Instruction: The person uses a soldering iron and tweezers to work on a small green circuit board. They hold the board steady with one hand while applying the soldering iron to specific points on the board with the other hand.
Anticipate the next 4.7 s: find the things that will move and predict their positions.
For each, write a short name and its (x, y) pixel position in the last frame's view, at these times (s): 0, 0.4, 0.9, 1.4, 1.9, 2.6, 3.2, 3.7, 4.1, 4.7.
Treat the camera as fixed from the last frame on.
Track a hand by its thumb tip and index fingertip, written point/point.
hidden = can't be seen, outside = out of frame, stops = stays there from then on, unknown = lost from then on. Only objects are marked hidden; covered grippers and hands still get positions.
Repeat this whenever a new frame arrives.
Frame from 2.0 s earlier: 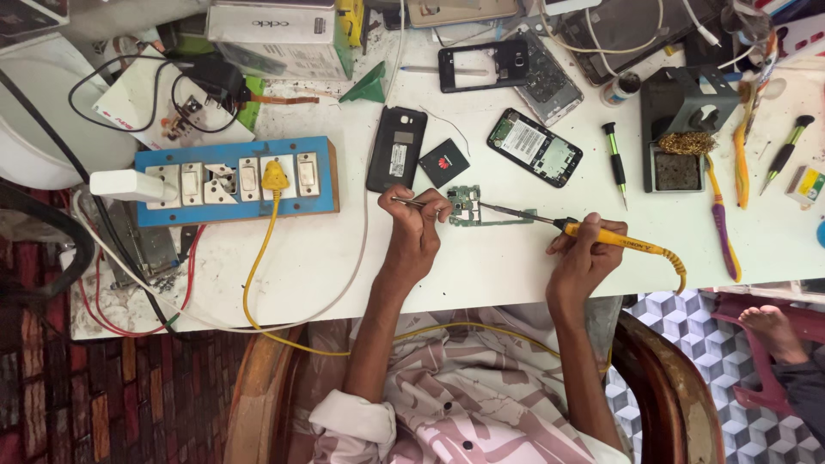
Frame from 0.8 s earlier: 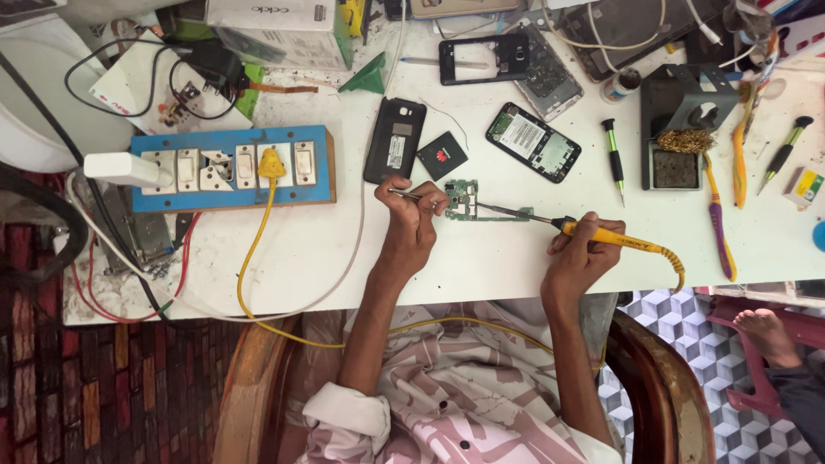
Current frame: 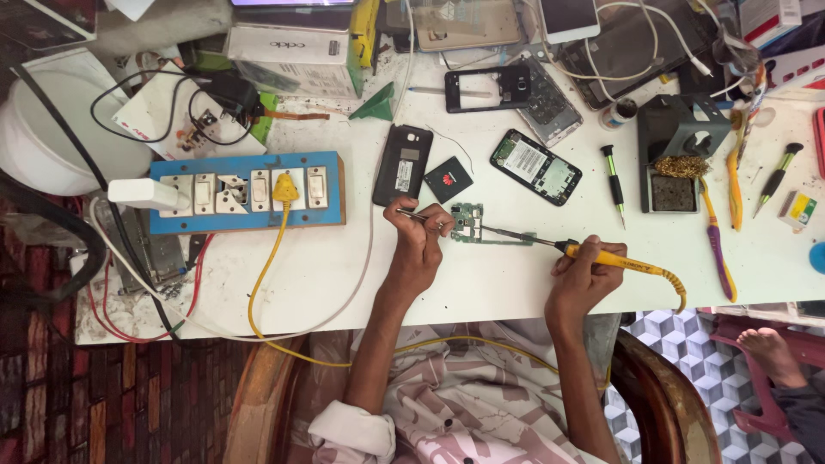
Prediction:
yellow soldering iron: (579, 251) (587, 245) (582, 235) (580, 229) (578, 229) (582, 240) (572, 247) (570, 243) (580, 231) (576, 229)
right hand: (594, 235)/(589, 250) (611, 233)/(601, 244) (603, 218)/(591, 233) (597, 210)/(589, 228) (593, 210)/(585, 227) (603, 223)/(593, 240) (591, 230)/(586, 244) (587, 227)/(585, 240) (601, 216)/(590, 228) (596, 212)/(588, 227)

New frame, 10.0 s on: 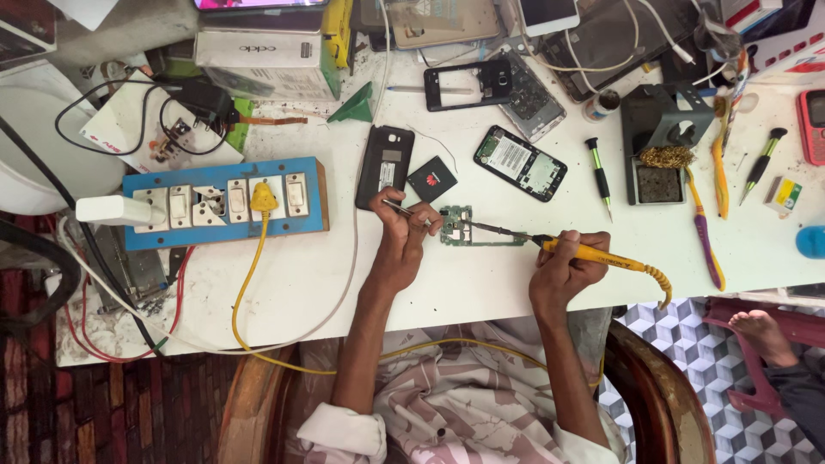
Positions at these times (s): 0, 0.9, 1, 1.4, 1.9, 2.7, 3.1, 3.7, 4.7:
yellow soldering iron: (557, 247) (567, 240) (566, 236) (569, 239) (577, 244) (582, 245) (581, 239) stops
metal tweezers: (414, 217) (414, 211) (415, 210) (417, 207) (420, 185) (414, 204) (430, 209) (439, 206) (435, 214)
left hand: (423, 210)/(410, 202) (422, 205)/(415, 187) (421, 203)/(414, 185) (425, 201)/(412, 168) (429, 178)/(420, 143) (422, 198)/(406, 174) (432, 205)/(423, 176) (443, 203)/(438, 176) (438, 211)/(431, 193)
right hand: (574, 231)/(572, 244) (585, 223)/(580, 237) (581, 220)/(574, 237) (585, 224)/(580, 239) (594, 229)/(587, 247) (601, 228)/(593, 241) (599, 224)/(588, 236) stops

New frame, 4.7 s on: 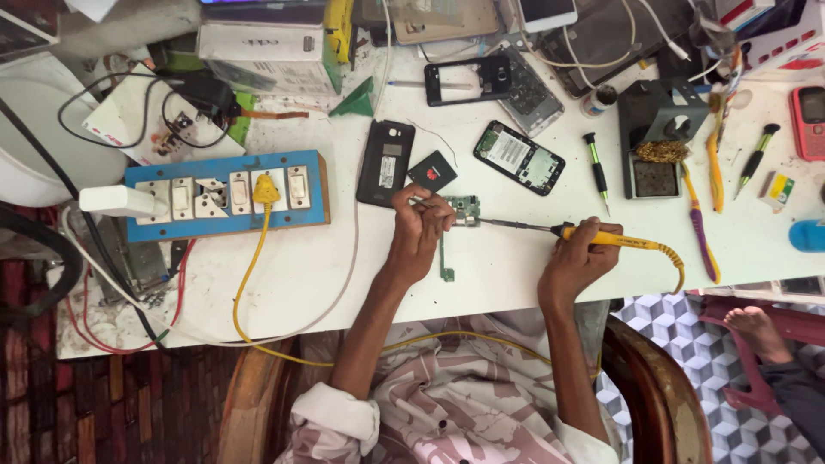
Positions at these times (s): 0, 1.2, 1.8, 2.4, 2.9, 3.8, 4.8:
small green circuit board: (462, 213) (461, 212) (475, 219) (480, 216) (478, 214) (476, 217) (474, 221)
metal tweezers: (434, 209) (429, 202) (443, 188) (427, 195) (438, 200) (436, 202) (435, 211)
left hand: (438, 206)/(431, 188) (434, 191)/(424, 162) (442, 191)/(436, 142) (433, 188)/(410, 148) (442, 195)/(430, 160) (441, 189)/(430, 165) (440, 203)/(431, 186)
right hand: (595, 218)/(584, 228) (594, 219)/(583, 234) (595, 228)/(589, 246) (602, 225)/(593, 241) (602, 222)/(592, 237) (597, 226)/(589, 246) (588, 221)/(580, 235)

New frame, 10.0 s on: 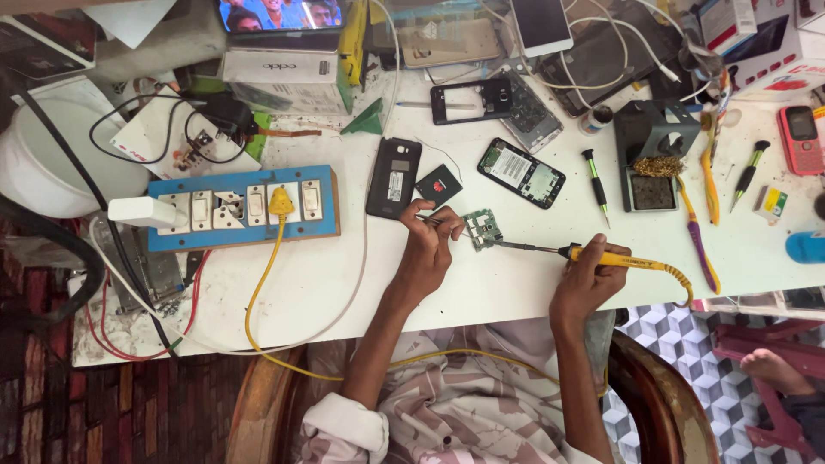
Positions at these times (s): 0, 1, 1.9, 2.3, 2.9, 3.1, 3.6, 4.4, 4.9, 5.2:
left hand: (445, 222)/(436, 207) (445, 217)/(434, 210) (442, 216)/(431, 208) (440, 210)/(431, 197) (445, 208)/(434, 194) (444, 207)/(433, 195) (444, 211)/(434, 194) (444, 207)/(431, 186) (444, 209)/(433, 199) (442, 210)/(430, 200)

